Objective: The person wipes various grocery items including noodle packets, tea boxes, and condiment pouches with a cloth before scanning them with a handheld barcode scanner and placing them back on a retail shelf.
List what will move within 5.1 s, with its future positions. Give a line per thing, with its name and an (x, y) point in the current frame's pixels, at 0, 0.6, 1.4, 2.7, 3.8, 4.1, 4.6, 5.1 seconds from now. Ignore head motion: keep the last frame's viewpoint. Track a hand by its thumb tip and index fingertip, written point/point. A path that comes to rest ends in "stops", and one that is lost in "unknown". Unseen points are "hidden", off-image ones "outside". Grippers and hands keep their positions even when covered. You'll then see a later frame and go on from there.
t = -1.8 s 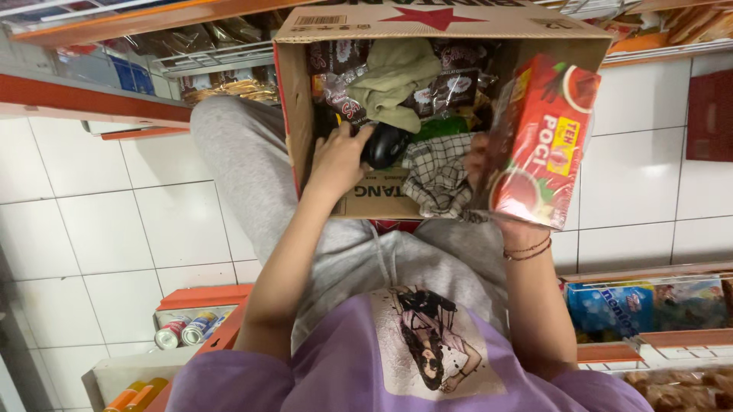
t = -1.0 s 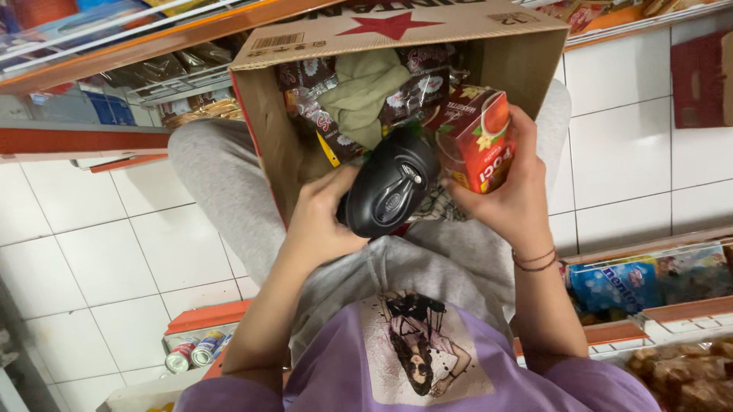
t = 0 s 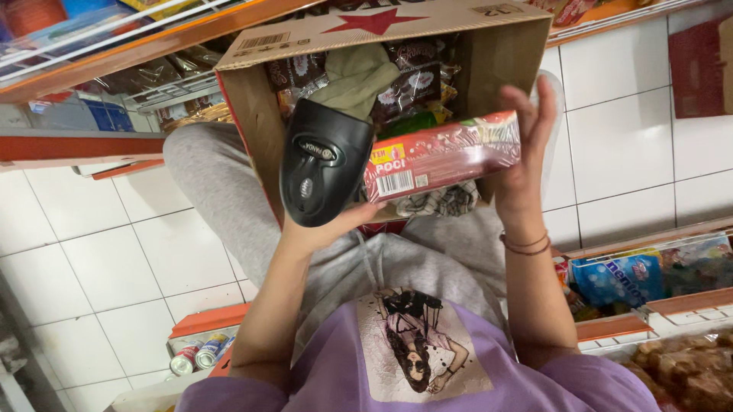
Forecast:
red Teh Poci tea box: (442, 157) (469, 117) (485, 105) (232, 84) (62, 17) (59, 17) (53, 10) (66, 24)
black barcode scanner: (324, 162) (405, 199) (394, 165) (378, 148) stops
left hand: (378, 211)/(360, 160) (411, 223)/(386, 182) (397, 203)/(370, 163) (158, 157)/(106, 141) (11, 89)/outside (31, 88)/outside (49, 99)/outside (234, 165)/(200, 135)
right hand: (510, 176)/(535, 86) (505, 161)/(525, 109) (492, 160)/(547, 113) (277, 107)/(277, 54) (91, 26)/outside (85, 27)/outside (76, 21)/outside (253, 91)/(241, 70)

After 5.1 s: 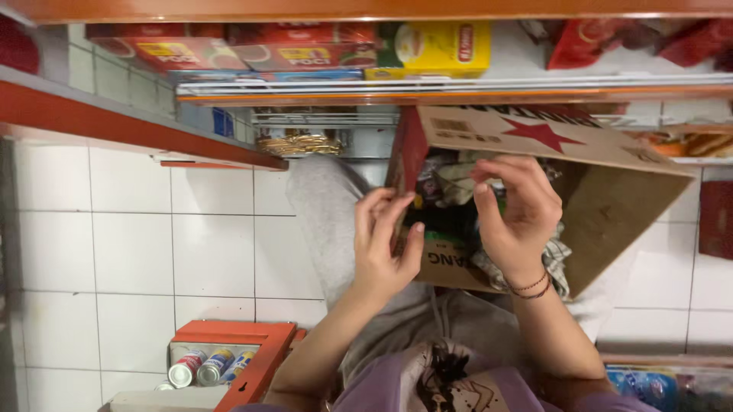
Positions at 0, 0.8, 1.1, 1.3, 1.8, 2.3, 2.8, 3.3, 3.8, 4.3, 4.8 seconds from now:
olive green cloth: (460, 179) (509, 169) (479, 188) (464, 203) (475, 229) (531, 260) (554, 271) (566, 257) (586, 247) (564, 245) (582, 247)
checkered cloth: (552, 261) (533, 270) (525, 270) (538, 277) (569, 208) (708, 261) stops
teal Bango sauce pouch: hidden hidden (529, 168) (529, 168) (529, 168) (529, 168) (536, 171) (543, 173) (554, 270) (594, 311) (584, 321)
left hand: (417, 223)/(409, 196) (501, 185)/(496, 177) (463, 179)/(469, 174) (445, 193)/(450, 183) (468, 249)/(466, 220) (518, 252)/(522, 231) (488, 143)/(477, 129) (500, 177)/(499, 176) (527, 251)/(530, 253) (564, 294)/(566, 283) (510, 261)/(532, 260)
right hand: (481, 179)/(483, 163) (524, 295)/(540, 240) (533, 282)/(529, 250) (546, 277)/(533, 256) (559, 207)/(553, 192) (525, 263)/(521, 235) (561, 259)/(555, 243) (592, 246)/(572, 235) (591, 252)/(591, 250) (602, 287)/(558, 259) (616, 305)/(601, 272)

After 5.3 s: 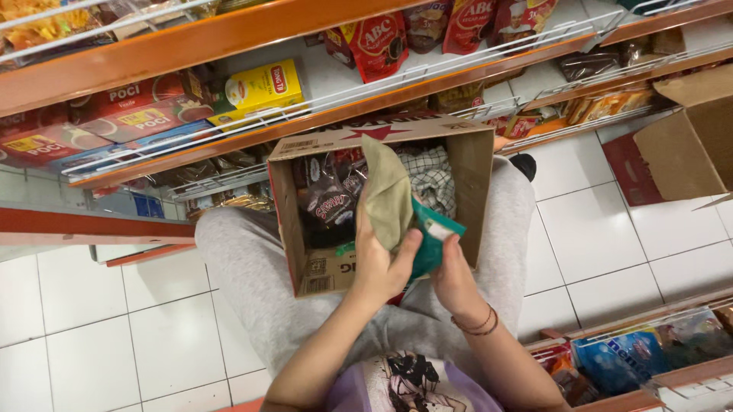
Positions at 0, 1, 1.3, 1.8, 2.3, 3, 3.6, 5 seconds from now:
olive green cloth: (386, 192) (426, 264) (371, 226) (392, 212) (437, 235) (414, 189) (368, 177) (366, 175)
teal Bango sauce pouch: (431, 238) (456, 188) (465, 189) (441, 213) (466, 202) (452, 227) (525, 195) (464, 220)
left hand: (411, 230)/(393, 195) (406, 286)/(412, 270) (385, 253)/(373, 215) (386, 242)/(384, 220) (420, 272)/(436, 236) (426, 220)/(445, 193) (373, 202)/(392, 178) (434, 223)/(441, 185)
right hand: (453, 228)/(425, 206) (530, 181)/(503, 138) (541, 178)/(521, 136) (468, 205)/(463, 175) (495, 200)/(462, 187) (473, 213)/(427, 193) (597, 193)/(558, 156) (491, 206)/(448, 187)

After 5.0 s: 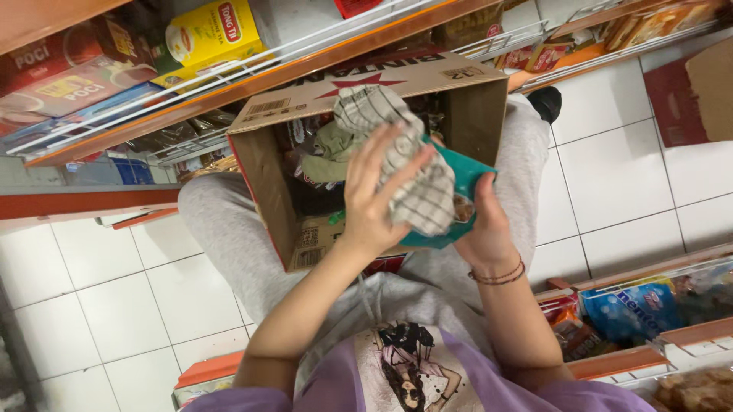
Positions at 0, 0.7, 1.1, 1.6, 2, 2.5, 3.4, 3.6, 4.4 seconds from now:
checkered cloth: (399, 158) (384, 202) (397, 248) (377, 189) (395, 190) (409, 214) (418, 197) (409, 178) (436, 193)
teal Bango sauce pouch: (456, 192) (481, 153) (463, 165) (454, 162) (457, 164) (372, 149) (529, 142) (541, 140) (398, 190)
left hand: (421, 198)/(426, 155) (371, 229)/(368, 164) (418, 219)/(406, 180) (423, 250)/(434, 242) (409, 217)/(454, 196) (443, 242)/(458, 225) (433, 210)/(446, 192) (411, 219)/(434, 157) (329, 202)/(363, 168)
right hand: (488, 175)/(441, 151) (564, 145)/(529, 98) (501, 180)/(477, 141) (494, 167)/(453, 134) (480, 174)/(444, 154) (460, 195)/(435, 189) (612, 161)/(598, 105) (634, 171)/(621, 116) (424, 188)/(426, 167)

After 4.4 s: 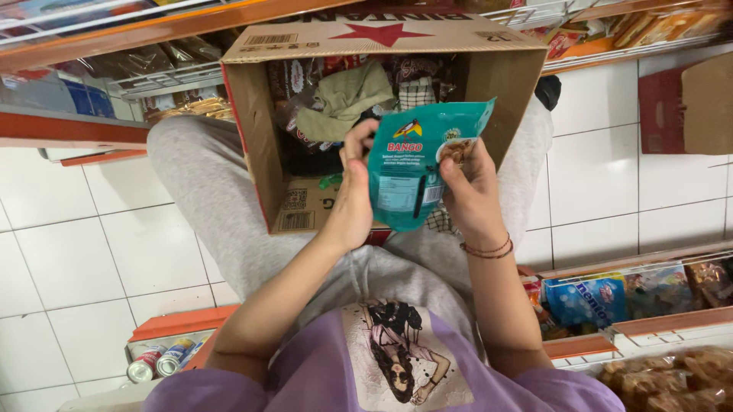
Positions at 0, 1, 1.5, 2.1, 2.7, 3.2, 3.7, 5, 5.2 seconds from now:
black barcode scanner: (321, 160) (378, 155) (456, 217) (411, 130) (457, 98) hidden hidden (408, 108) (403, 119)
teal Bango sauce pouch: (421, 160) (496, 131) (526, 120) (579, 132) (568, 94) (724, 3) outside hidden hidden
left hand: (353, 161)/(388, 131) (359, 187)/(359, 150) (445, 255)/(435, 216) (401, 167)/(389, 128) (527, 113)/(553, 79) (667, 5)/outside outside (415, 163)/(428, 118) (405, 174)/(416, 127)
right hand: (446, 162)/(449, 141) (515, 144)/(524, 123) (556, 155)/(537, 136) (601, 168)/(584, 145) (539, 156)/(607, 112) (682, 27)/outside outside (567, 103)/(581, 84) (478, 123)/(484, 105)

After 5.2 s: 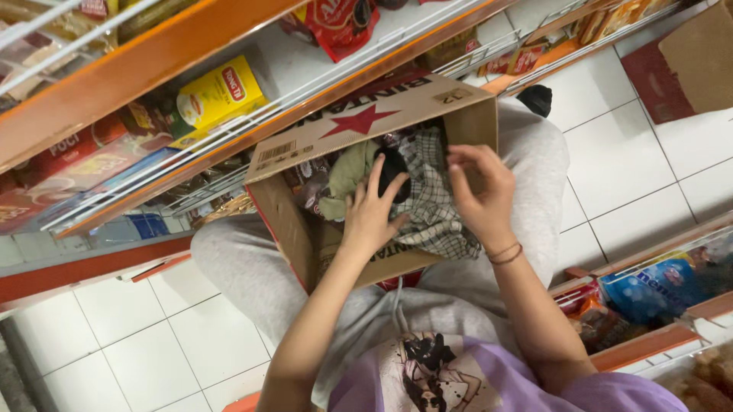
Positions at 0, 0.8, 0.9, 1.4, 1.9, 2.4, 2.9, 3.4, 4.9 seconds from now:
black barcode scanner: (391, 172) (295, 197) (295, 199) (290, 197) (311, 234) stops
olive green cloth: (348, 177) (348, 177) (348, 177) (384, 160) (326, 223) (316, 229) (318, 232) (327, 238) (404, 250)
red ABC sauce pouch: hidden hidden hidden hidden hidden hidden (330, 150) (366, 185) (396, 195)
left hand: (405, 219)/(404, 175) (323, 212)/(301, 189) (323, 210)/(302, 188) (325, 211)/(303, 186) (333, 220)/(321, 197) (328, 228)/(315, 208) (306, 228)/(307, 209) (302, 227)/(326, 211) (413, 279)/(416, 253)
right hand: (455, 165)/(454, 150) (385, 218)/(377, 188) (370, 203)/(358, 170) (414, 169)/(407, 153) (365, 179)/(342, 166) (336, 133)/(333, 124) (344, 142)/(341, 137) (385, 195)/(382, 195) (443, 215)/(399, 195)

